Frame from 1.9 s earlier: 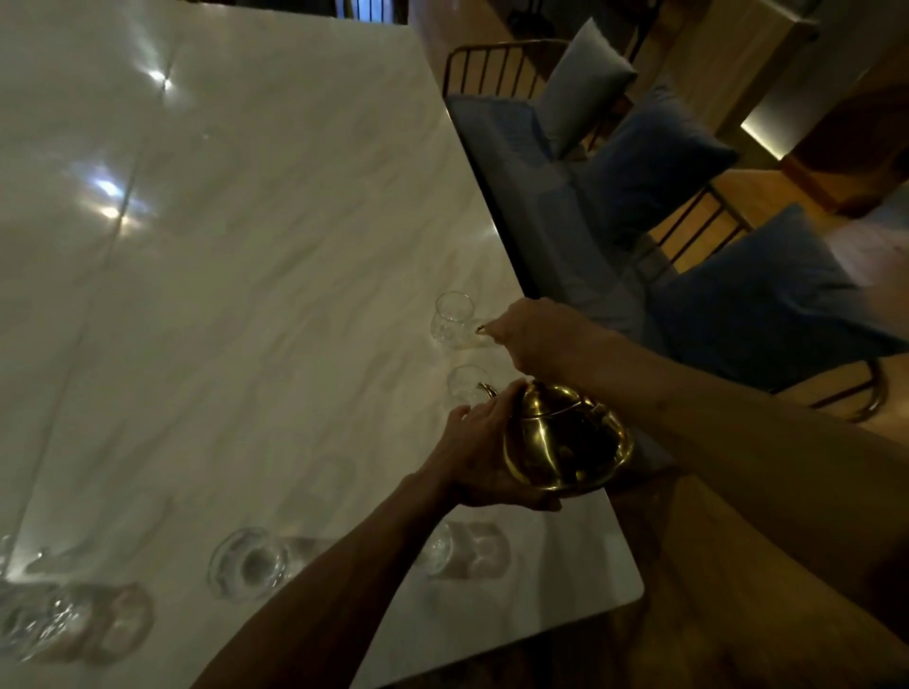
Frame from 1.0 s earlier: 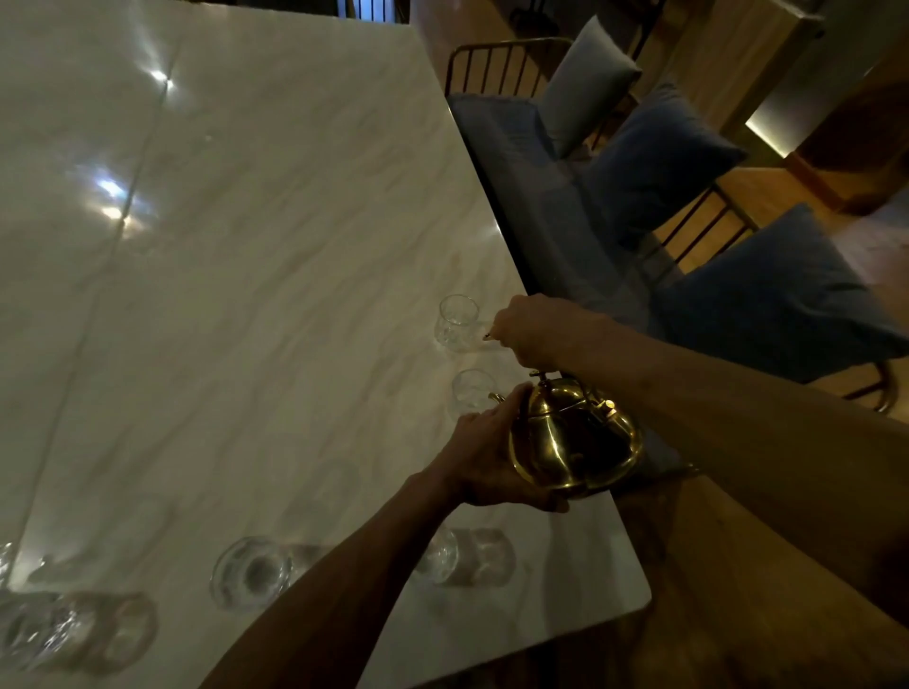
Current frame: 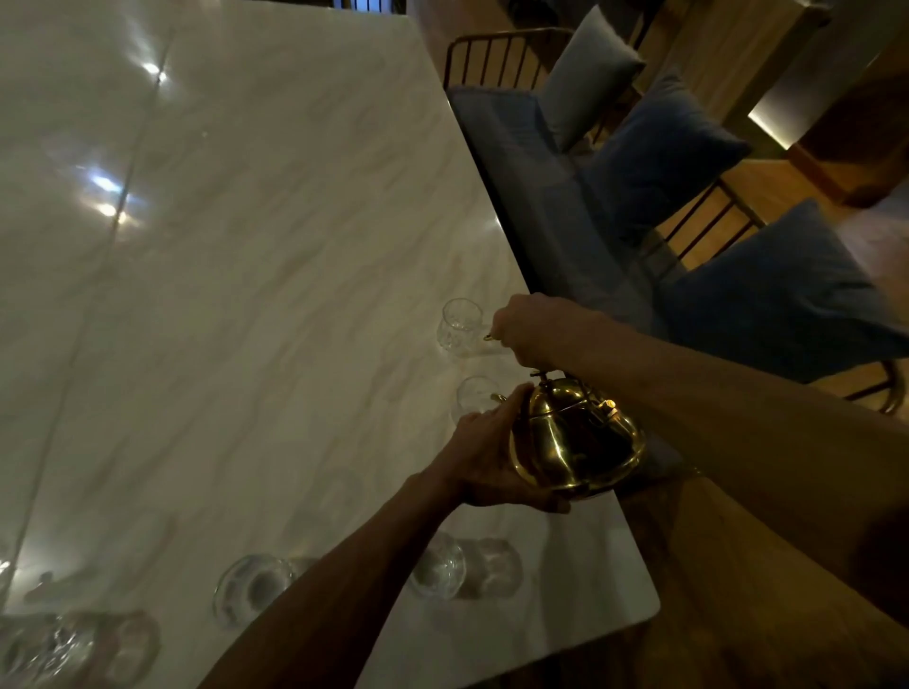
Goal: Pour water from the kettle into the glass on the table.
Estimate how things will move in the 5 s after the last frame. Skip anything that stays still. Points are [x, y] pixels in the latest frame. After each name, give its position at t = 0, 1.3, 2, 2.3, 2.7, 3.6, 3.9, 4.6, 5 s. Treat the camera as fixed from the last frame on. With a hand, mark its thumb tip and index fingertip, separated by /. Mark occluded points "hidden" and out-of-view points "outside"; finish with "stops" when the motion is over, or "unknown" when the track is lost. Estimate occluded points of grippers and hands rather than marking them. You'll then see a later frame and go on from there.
golden kettle: [575, 438] [593, 389] [562, 331] [553, 322] [552, 313] [548, 305] [547, 302] [550, 296] [544, 292]
left hand: [564, 500]/[545, 384] [577, 454]/[554, 325] [573, 378]/[524, 292] [574, 365]/[518, 285] [577, 353]/[522, 283] [572, 342]/[511, 274] [574, 338]/[509, 271] [588, 322]/[517, 267] [582, 319]/[505, 265]
right hand: [512, 341]/[497, 322] [568, 296]/[567, 264] [506, 250]/[506, 231] [483, 247]/[484, 242] [475, 252]/[479, 251] [457, 254]/[451, 243] [453, 254]/[447, 242] [455, 255]/[451, 244] [450, 255]/[443, 244]

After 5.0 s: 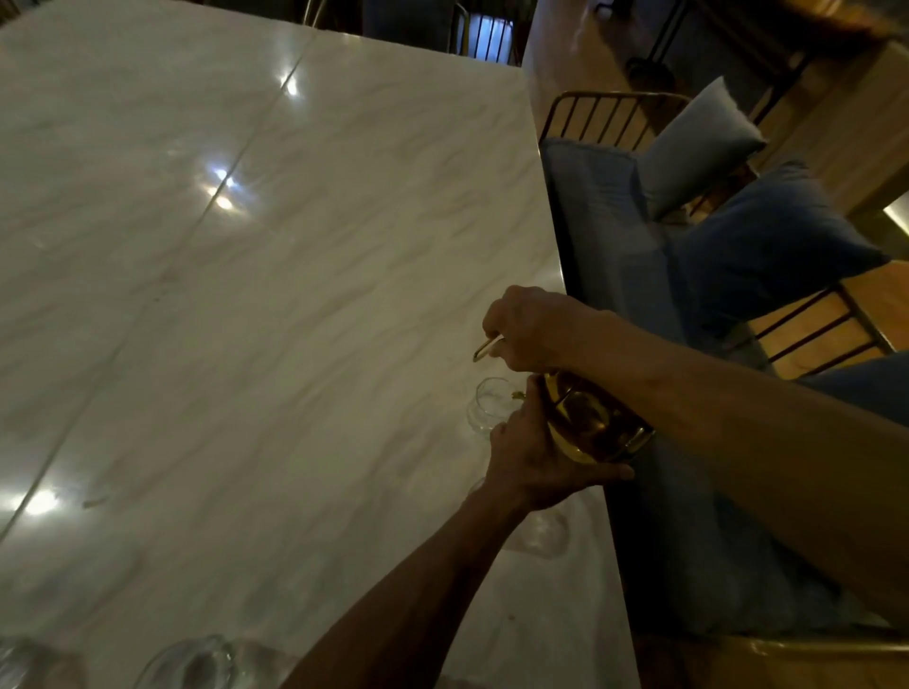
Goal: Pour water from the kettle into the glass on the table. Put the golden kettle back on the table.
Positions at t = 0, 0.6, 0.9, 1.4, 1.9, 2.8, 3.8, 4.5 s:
golden kettle: [594, 415] [592, 414] [596, 423] [619, 474] [458, 547] outside outside outside
left hand: [635, 464]/[554, 366] [630, 464]/[552, 363] [628, 479]/[560, 371] [609, 544]/[580, 399] [398, 603]/[427, 430] outside outside outside
right hand: [490, 348]/[487, 331] [485, 347]/[485, 331] [492, 348]/[497, 334] [544, 356]/[551, 346] [384, 429]/[426, 386] unknown

